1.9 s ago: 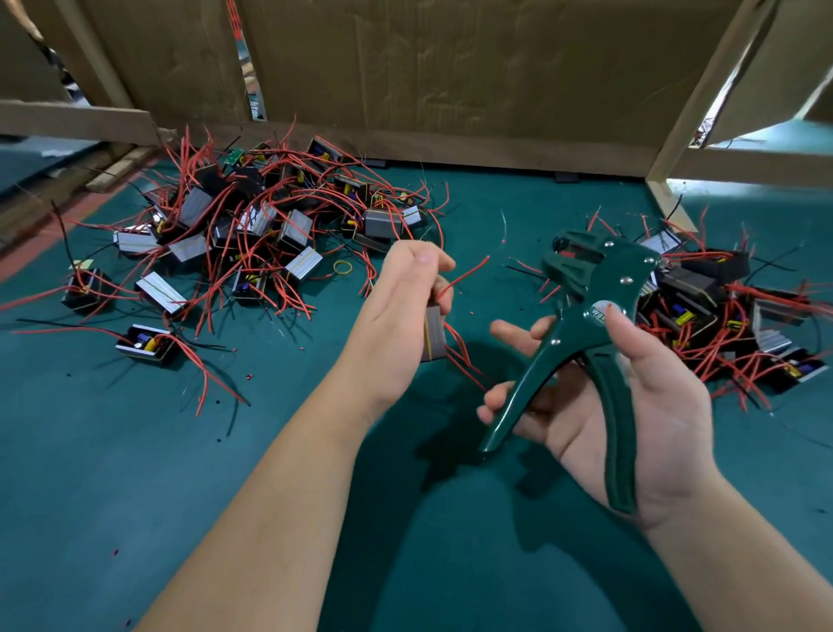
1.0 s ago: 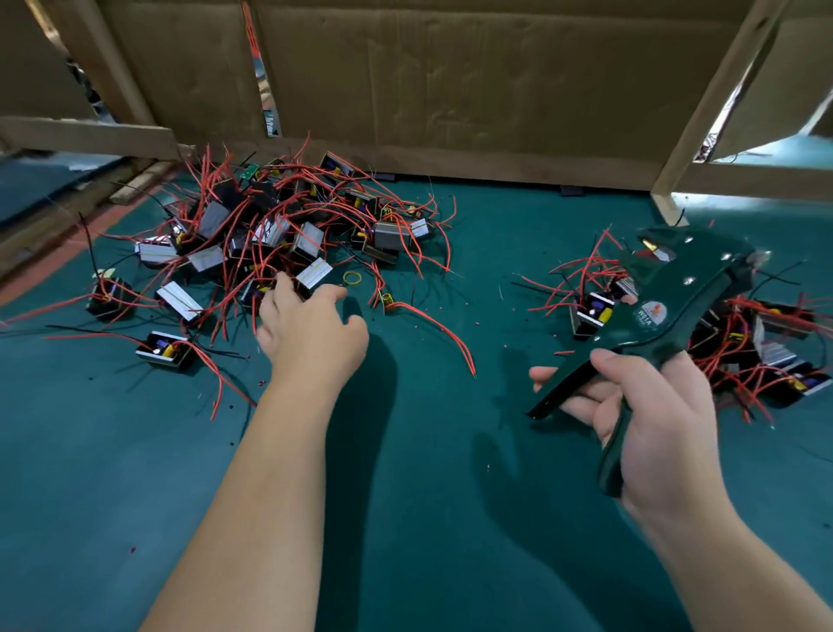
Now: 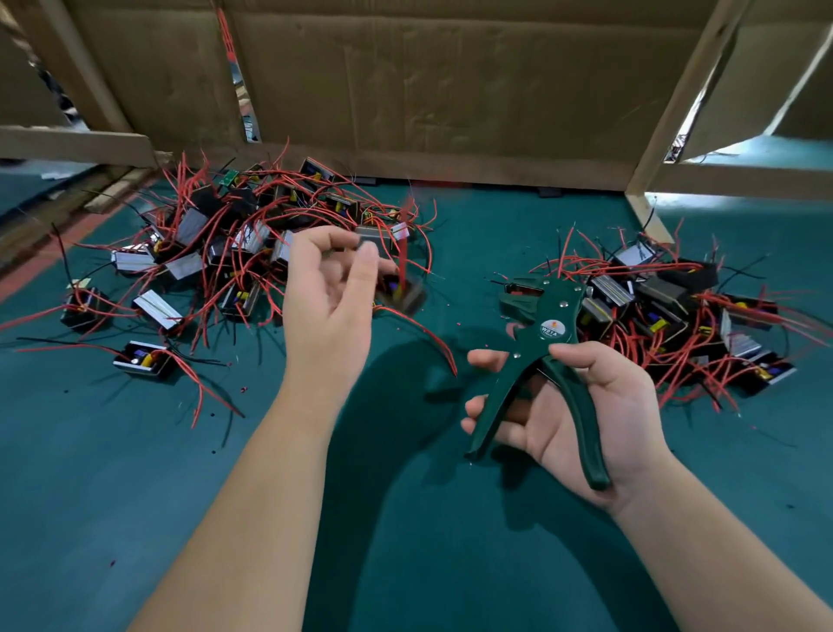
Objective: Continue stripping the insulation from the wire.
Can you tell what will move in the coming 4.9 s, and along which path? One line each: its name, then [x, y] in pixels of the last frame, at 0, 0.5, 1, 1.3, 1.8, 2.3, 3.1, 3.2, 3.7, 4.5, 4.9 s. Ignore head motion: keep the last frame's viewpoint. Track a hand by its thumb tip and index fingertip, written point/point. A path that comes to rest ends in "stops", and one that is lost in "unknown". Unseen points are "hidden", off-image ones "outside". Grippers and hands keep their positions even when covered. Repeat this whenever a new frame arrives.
green wire stripper: [545, 341] [545, 340] [548, 337] [562, 330] [550, 331] [542, 332] [527, 349] [528, 347] [521, 360] stops
small black module with red wires: [401, 295] [419, 326] [434, 346] [443, 386] [454, 389] [451, 382] [414, 346] [409, 340] [387, 312] hidden hidden
left hand: [368, 249]/[355, 242] [406, 288]/[363, 238] [450, 300]/[451, 277] [488, 336]/[487, 348] [485, 347]/[482, 351] [480, 331]/[480, 339] [451, 293]/[457, 300] [461, 306]/[465, 315] [440, 292]/[448, 287] [437, 300]/[441, 300] [436, 298]/[439, 300]
right hand: [545, 353]/[501, 360] [545, 358]/[489, 352] [543, 366]/[478, 339] [546, 365]/[481, 330] [533, 370]/[481, 328] [520, 373]/[474, 331] [514, 384]/[462, 354] [516, 382]/[459, 352] [510, 392]/[455, 384] [496, 374]/[475, 396] [496, 379]/[473, 400]

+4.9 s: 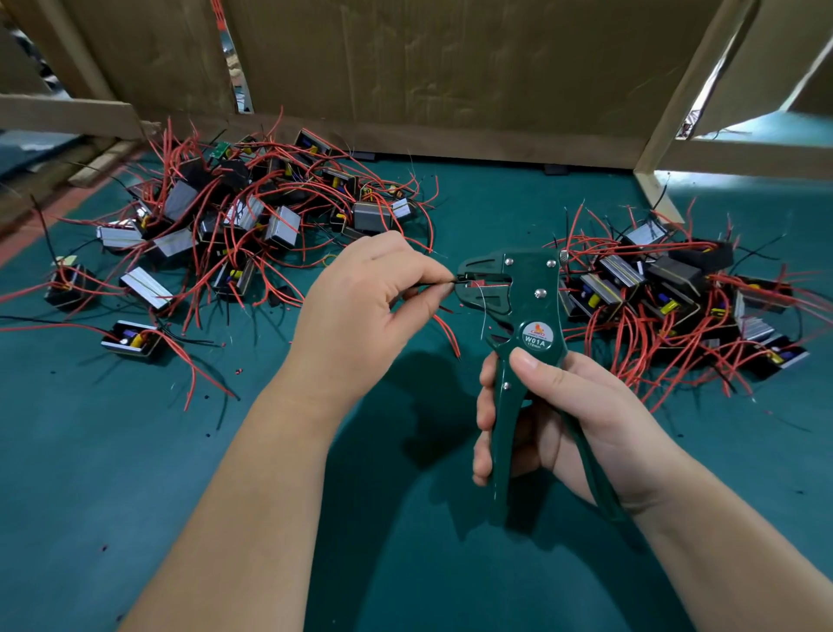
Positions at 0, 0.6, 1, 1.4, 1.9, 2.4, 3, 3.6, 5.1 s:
green wire stripper: [531, 347] [546, 343] [525, 350] [519, 350] [524, 352] [529, 354] [551, 338] [596, 310] [573, 318]
small black module with red wires: hidden [413, 320] [389, 297] [395, 301] [396, 300] [390, 296] [436, 294] [478, 292] hidden
small black module with red wires: [282, 225] [282, 225] [282, 225] [282, 225] [282, 225] [282, 225] [282, 225] [282, 225] [486, 315]
left hand: [440, 276]/[443, 279] [466, 335]/[453, 320] [438, 288]/[437, 300] [444, 296]/[445, 300] [438, 292]/[439, 292] [437, 293]/[439, 296] [449, 267]/[455, 278] [360, 233]/[383, 233] [474, 334]/[465, 314]
right hand: [504, 362]/[478, 384] [497, 332]/[496, 384] [516, 372]/[471, 382] [523, 387]/[461, 384] [508, 383]/[465, 389] [525, 340]/[477, 398] [523, 331]/[492, 362] [545, 351]/[529, 301] [607, 347]/[484, 295]

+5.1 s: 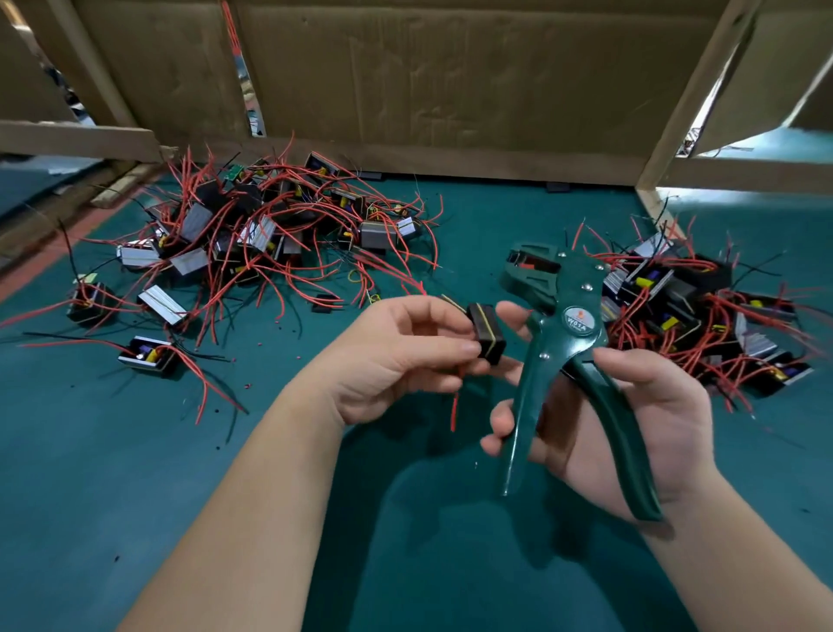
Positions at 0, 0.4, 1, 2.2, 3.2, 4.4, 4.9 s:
green wire stripper: [569, 336] [553, 343] [634, 312] [582, 330] [584, 330] [554, 343] [540, 361]
small black module with red wires: [485, 332] [473, 342] [551, 286] [501, 298] hidden hidden hidden
left hand: [475, 350]/[466, 331] [443, 300]/[419, 307] [361, 270]/[363, 237] [486, 298]/[429, 240] [460, 284]/[458, 291] [461, 297]/[457, 298] [454, 296]/[466, 291]
right hand: [600, 365]/[484, 312] [582, 382]/[468, 327] [662, 334]/[555, 269] [592, 334]/[502, 290] [596, 367]/[498, 295] [560, 373]/[475, 343] [520, 404]/[482, 406]

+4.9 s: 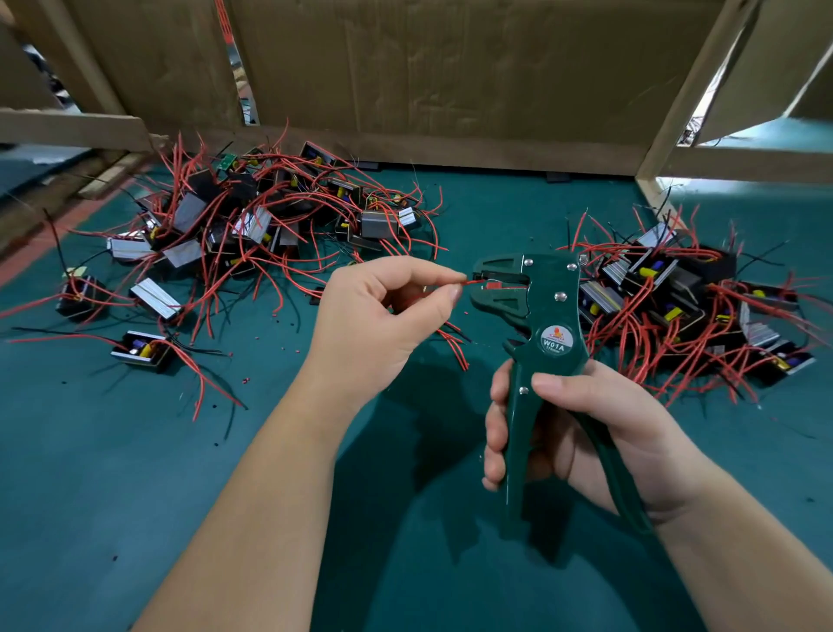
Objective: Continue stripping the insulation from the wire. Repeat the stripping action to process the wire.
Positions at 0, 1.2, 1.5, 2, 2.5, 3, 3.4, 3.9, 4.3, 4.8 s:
green wire stripper: [549, 352] [541, 353] [543, 352] [547, 355] [554, 347] [545, 349] [533, 358] [541, 356] [560, 345] [549, 332]
small black module with red wires: hidden [393, 304] hidden hidden hidden [406, 332] hidden hidden hidden [439, 337]
left hand: [459, 287]/[471, 281] [455, 297]/[467, 294] [451, 291]/[466, 284] [450, 292]/[466, 286] [464, 303]/[454, 329] [441, 273]/[438, 296] [448, 282]/[453, 293] [451, 277]/[458, 294] [438, 255]/[450, 274] [355, 231]/[452, 243]
right hand: [530, 396]/[489, 398] [539, 363]/[480, 401] [544, 368]/[482, 397] [546, 360]/[488, 404] [524, 331]/[504, 403] [542, 342]/[494, 384] [533, 384]/[466, 399] [530, 357]/[477, 403] [530, 324]/[509, 398] [578, 293]/[462, 319]

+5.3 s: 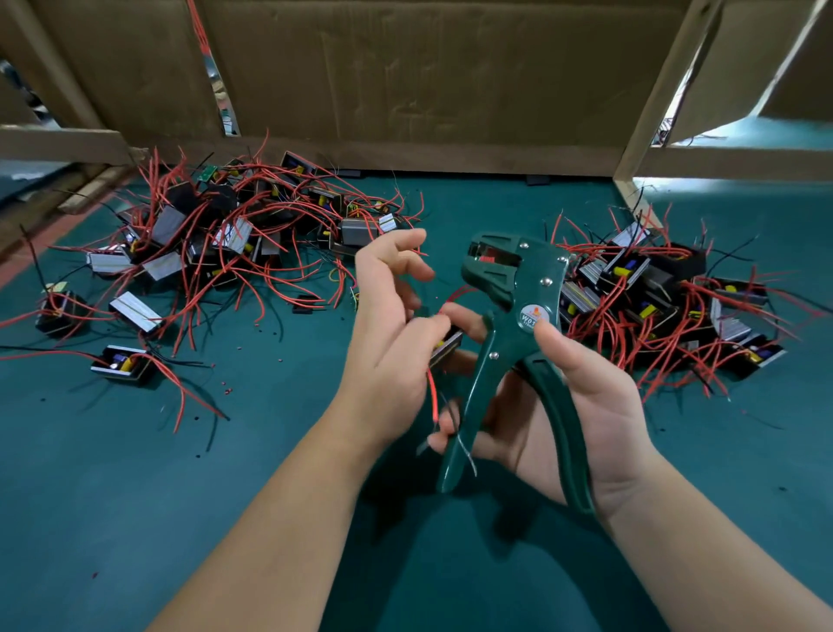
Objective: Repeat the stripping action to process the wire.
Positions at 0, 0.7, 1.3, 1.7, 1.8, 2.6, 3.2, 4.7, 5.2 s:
green wire stripper: [523, 330] [505, 344] [593, 308] [580, 308] [564, 316] [569, 317] [551, 322] [512, 355] [523, 354]
small black module with red wires: [444, 343] [451, 314] [655, 322] hidden hidden hidden hidden hidden hidden
small black module with red wires: hidden hidden [401, 309] [400, 304] [402, 274] [452, 305] [473, 316] [403, 348] [404, 353]
left hand: [432, 328]/[428, 246] [445, 307]/[431, 296] [382, 293]/[368, 265] [382, 289]/[394, 317] [381, 274]/[396, 285] [441, 293]/[437, 286] [449, 335]/[470, 273] [433, 269]/[434, 274] [433, 272]/[439, 273]
right hand: [529, 330]/[432, 315] [498, 375]/[421, 346] [549, 324]/[546, 297] [602, 327]/[520, 329] [591, 328]/[482, 301] [587, 330]/[481, 303] [555, 345]/[464, 311] [495, 385]/[444, 391] [499, 365]/[462, 397]

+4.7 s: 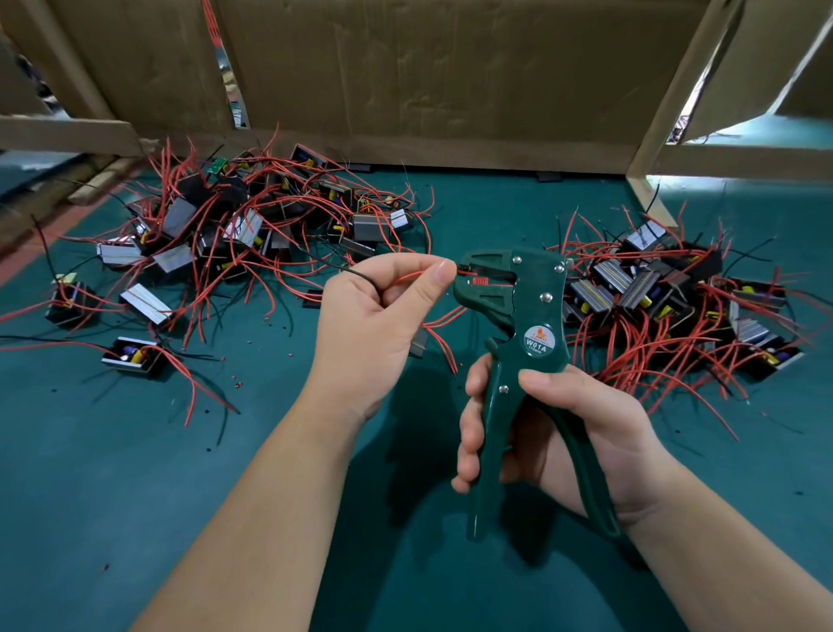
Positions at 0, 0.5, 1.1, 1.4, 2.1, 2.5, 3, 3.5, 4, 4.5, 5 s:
green wire stripper: [532, 352] [543, 351] [561, 332] [551, 334] [537, 352] [539, 353] [538, 353] [535, 354] [562, 334] [540, 336] [645, 295]
small black module with red wires: [416, 344] [418, 349] [424, 352] [396, 343] hidden hidden hidden hidden hidden [456, 347] [547, 315]
left hand: [450, 264]/[450, 269] [449, 267]/[454, 268] [409, 246]/[439, 295] [425, 248]/[450, 260] [440, 269]/[452, 265] [439, 270]/[451, 268] [439, 273]/[451, 270] [443, 272]/[452, 271] [398, 245]/[424, 249] [429, 258]/[463, 230] [512, 337]/[519, 305]
right hand: [516, 382]/[460, 387] [520, 361]/[479, 394] [555, 308]/[507, 366] [552, 343]/[491, 362] [545, 376]/[475, 391] [546, 338]/[482, 399] [549, 343]/[480, 402] [537, 344]/[476, 401] [563, 307]/[514, 375] [565, 300]/[471, 324] [599, 317]/[566, 314]

